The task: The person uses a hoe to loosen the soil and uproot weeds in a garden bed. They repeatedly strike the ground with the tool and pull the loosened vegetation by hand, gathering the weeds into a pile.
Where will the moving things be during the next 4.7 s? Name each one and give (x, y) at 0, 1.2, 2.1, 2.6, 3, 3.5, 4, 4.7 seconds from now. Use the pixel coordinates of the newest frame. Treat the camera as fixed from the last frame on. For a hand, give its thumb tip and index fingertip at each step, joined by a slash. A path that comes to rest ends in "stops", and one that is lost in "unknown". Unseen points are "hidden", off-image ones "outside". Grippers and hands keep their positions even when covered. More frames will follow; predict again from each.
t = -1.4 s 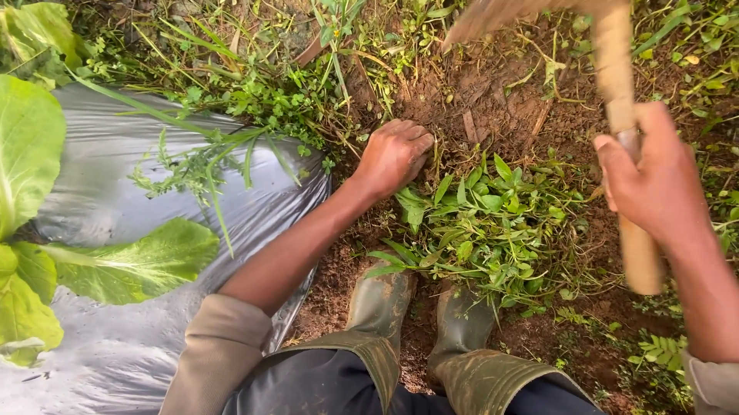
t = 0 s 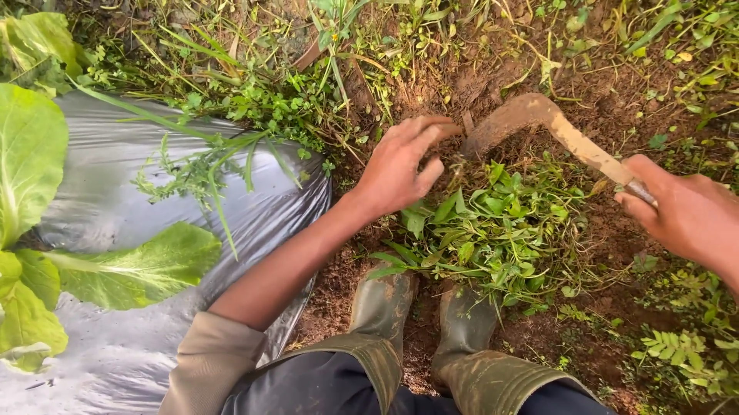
curved sickle with wooden handle: (568, 134) (653, 106) (593, 192) (613, 183) (717, 149) outside (637, 84) (668, 8)
left hand: (444, 163)/(463, 135) (467, 129)/(458, 133) (526, 196)/(522, 156) (511, 223)/(505, 187) (531, 169)/(513, 146) (449, 57)/(409, 11) (414, 55)/(388, 62) (407, 59)/(391, 73)
right hand: (625, 197)/(633, 184) (649, 181)/(664, 169) (624, 258)/(620, 243) (656, 256)/(651, 253) unknown

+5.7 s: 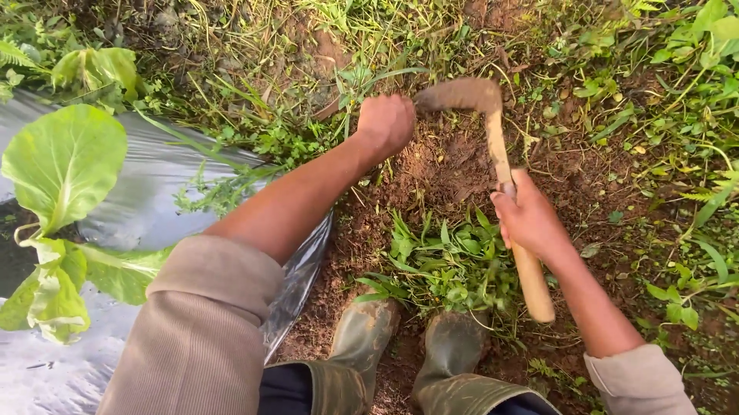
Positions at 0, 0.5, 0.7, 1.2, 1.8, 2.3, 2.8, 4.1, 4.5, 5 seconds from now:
curved sickle with wooden handle: (498, 150) (498, 137) (557, 96) (550, 86) (512, 108) (521, 123) (485, 121) (514, 150) (516, 149) (548, 146)
left hand: (405, 122)/(394, 130) (406, 123)/(395, 124) (404, 125)/(394, 125) (403, 127)/(392, 132) (402, 131)/(394, 133) (400, 132)/(393, 134) (403, 132)/(394, 141) (397, 137)/(393, 132) (399, 133)/(396, 125) (410, 150)/(406, 146)
right hand: (505, 192)/(503, 183) (501, 189)/(499, 178) (516, 167)/(516, 155) (531, 152)/(530, 140) (514, 162)/(513, 152) (515, 175)/(513, 163) (490, 162)/(488, 150) (514, 202)/(517, 188) (518, 199)/(517, 188) (535, 204)/(533, 193)

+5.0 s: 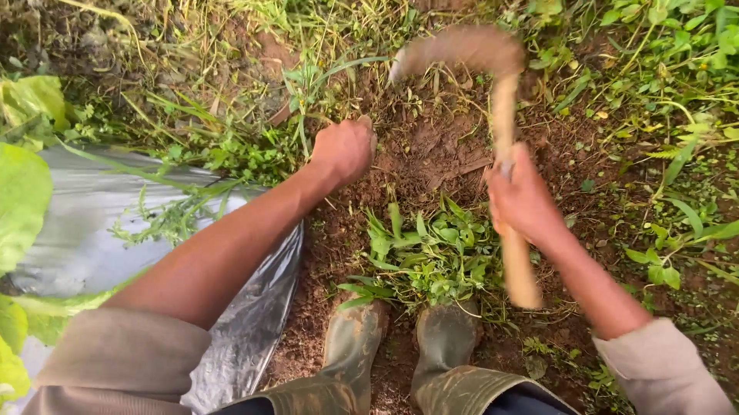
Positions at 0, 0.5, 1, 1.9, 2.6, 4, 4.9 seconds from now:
curved sickle with wooden handle: (505, 118) (483, 97) (479, 101) (478, 163) (527, 103) (633, 107) (674, 22)
left hand: (368, 142)/(363, 139) (378, 148)/(372, 155) (377, 172)/(374, 179) (395, 196)/(392, 173) (405, 218)/(400, 195) (446, 194)/(419, 178) (465, 100)/(456, 67)
right hand: (500, 180)/(497, 170) (475, 157)/(475, 156) (479, 164)/(480, 159) (524, 212)/(520, 202) (530, 163)/(535, 159) (602, 172)/(609, 167) (609, 99)/(617, 77)

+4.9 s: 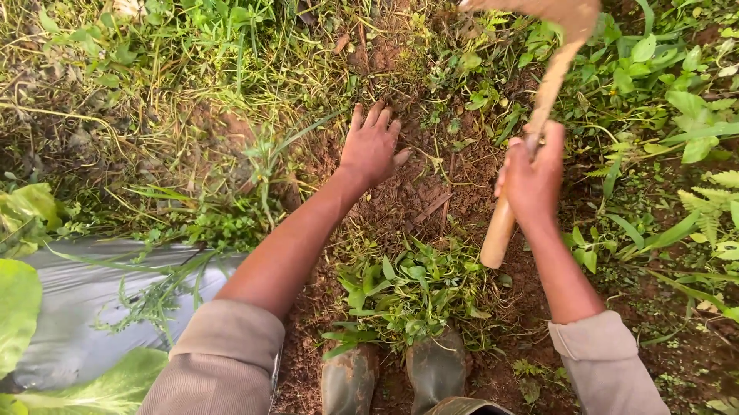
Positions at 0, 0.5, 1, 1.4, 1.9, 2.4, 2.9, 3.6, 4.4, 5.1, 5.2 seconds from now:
curved sickle with wooden handle: (552, 83) (499, 202) (536, 140) (478, 221) (475, 228) (530, 183) (546, 182) (526, 180) (488, 168) (514, 144) (491, 169)
small clump of muddy weeds: (446, 113) (431, 138) (418, 158) (412, 192) (413, 223) (433, 236) hidden hidden hidden hidden hidden
tuft of thin weed stems: hidden hidden hidden hidden hidden hidden (400, 124) (389, 132) (391, 134) (394, 154) (393, 156)
left hand: (408, 154)/(396, 125) (405, 171)/(413, 128) (395, 194)/(397, 169) (383, 217)/(389, 179) (375, 242)/(391, 212) (420, 204)/(401, 181) (436, 177)/(425, 165) (398, 160)/(367, 129) (380, 150)/(376, 161) (384, 166)/(389, 169) (383, 169)/(386, 172)
right hand: (517, 148)/(520, 129) (501, 254)/(499, 239) (507, 203)/(507, 188) (487, 277)/(487, 260) (502, 288)/(496, 268) (515, 235)/(516, 222) (528, 239)/(532, 216) (513, 236)/(516, 216) (489, 215)/(486, 198) (498, 202)/(497, 189) (493, 221)/(494, 210)

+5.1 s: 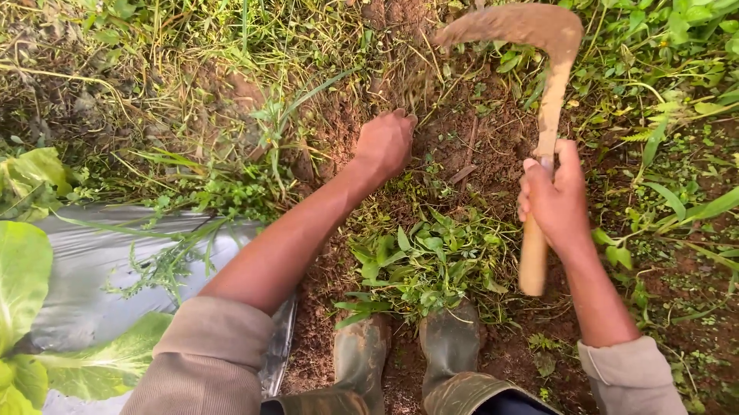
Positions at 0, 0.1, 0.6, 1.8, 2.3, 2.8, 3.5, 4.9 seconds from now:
curved sickle with wooden handle: (552, 101) (523, 131) (532, 110) (485, 156) (500, 167) (514, 171) (553, 115) (478, 139)
tuft of thin weed stems: (415, 118) (414, 119) (402, 148) (412, 174) (422, 188) (431, 197) (430, 190) hidden
left hand: (403, 130)/(409, 134) (402, 133)/(405, 137) (369, 159)/(395, 146) (375, 194)/(420, 188) (418, 201)/(409, 165) (437, 214)/(424, 184) (399, 154)/(423, 134) (368, 126)/(375, 121)
right hand: (530, 167)/(529, 152) (523, 188)/(523, 177) (514, 171)/(518, 171) (508, 203)/(503, 196) (529, 216)/(523, 205) (543, 223)/(547, 209) (545, 177)/(548, 161) (489, 177)/(490, 174)

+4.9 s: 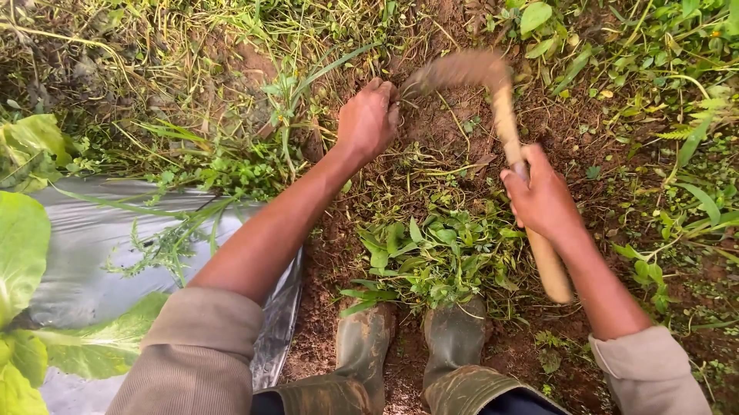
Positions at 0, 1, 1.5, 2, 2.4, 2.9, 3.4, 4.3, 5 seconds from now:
curved sickle with wooden handle: (507, 127) (556, 92) (515, 135) (547, 159) (605, 113) (603, 106) (580, 97) (562, 134) (510, 156)
left hand: (385, 107)/(394, 102) (407, 159)/(404, 159) (425, 160)/(419, 136) (448, 198)/(445, 158) (455, 191)/(424, 175) (448, 111)/(414, 100) (412, 94)/(412, 107) (408, 102)/(419, 104) (403, 151)/(419, 155)
right hand: (515, 169)/(515, 166) (535, 154)/(539, 152) (526, 186)/(531, 184) (567, 220)/(572, 208) (592, 185)/(600, 173) (577, 171)/(582, 163) (562, 157)/(569, 147) (552, 186)/(553, 184) (526, 205)/(525, 200)

